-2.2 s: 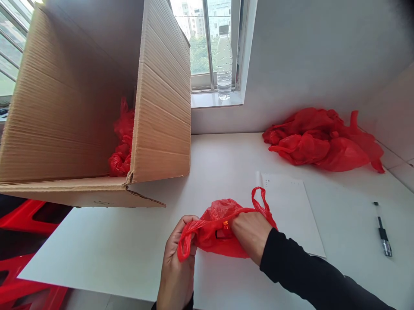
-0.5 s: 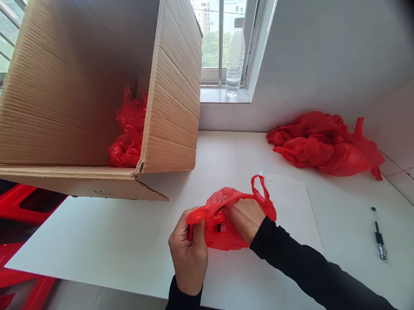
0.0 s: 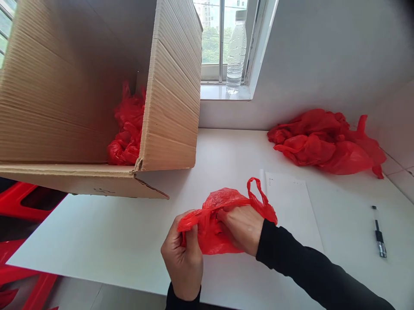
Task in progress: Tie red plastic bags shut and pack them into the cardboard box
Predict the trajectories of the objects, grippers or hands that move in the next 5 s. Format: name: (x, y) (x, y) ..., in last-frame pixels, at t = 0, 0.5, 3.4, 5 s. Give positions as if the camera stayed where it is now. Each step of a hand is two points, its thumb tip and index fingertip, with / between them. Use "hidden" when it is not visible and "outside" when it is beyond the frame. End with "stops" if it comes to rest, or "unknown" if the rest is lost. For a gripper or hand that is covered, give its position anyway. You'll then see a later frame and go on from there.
red plastic bag with small items inside: (221, 222) (220, 223) (228, 226) (243, 252)
left hand: (194, 221)/(198, 212) (199, 221)/(202, 212) (215, 236)/(207, 207) (249, 251)/(246, 251)

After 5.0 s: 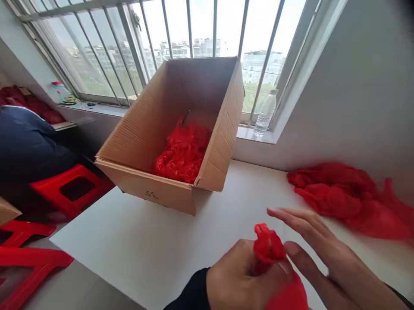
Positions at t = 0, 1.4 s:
red plastic bag with small items inside: (278, 271) (271, 266)
left hand: (285, 269)/(279, 274) (257, 251)/(269, 232)
right hand: (288, 251)/(271, 222) (273, 242)/(268, 249)

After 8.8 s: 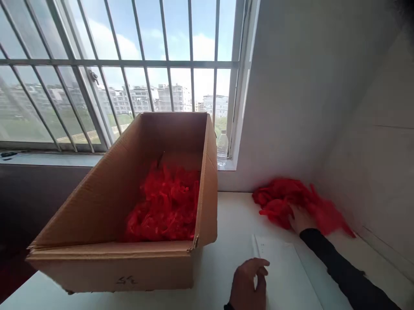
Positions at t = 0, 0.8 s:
crumpled red plastic bag: (282, 213) (254, 260)
right hand: (288, 210)/(289, 205) (271, 251)/(264, 248)

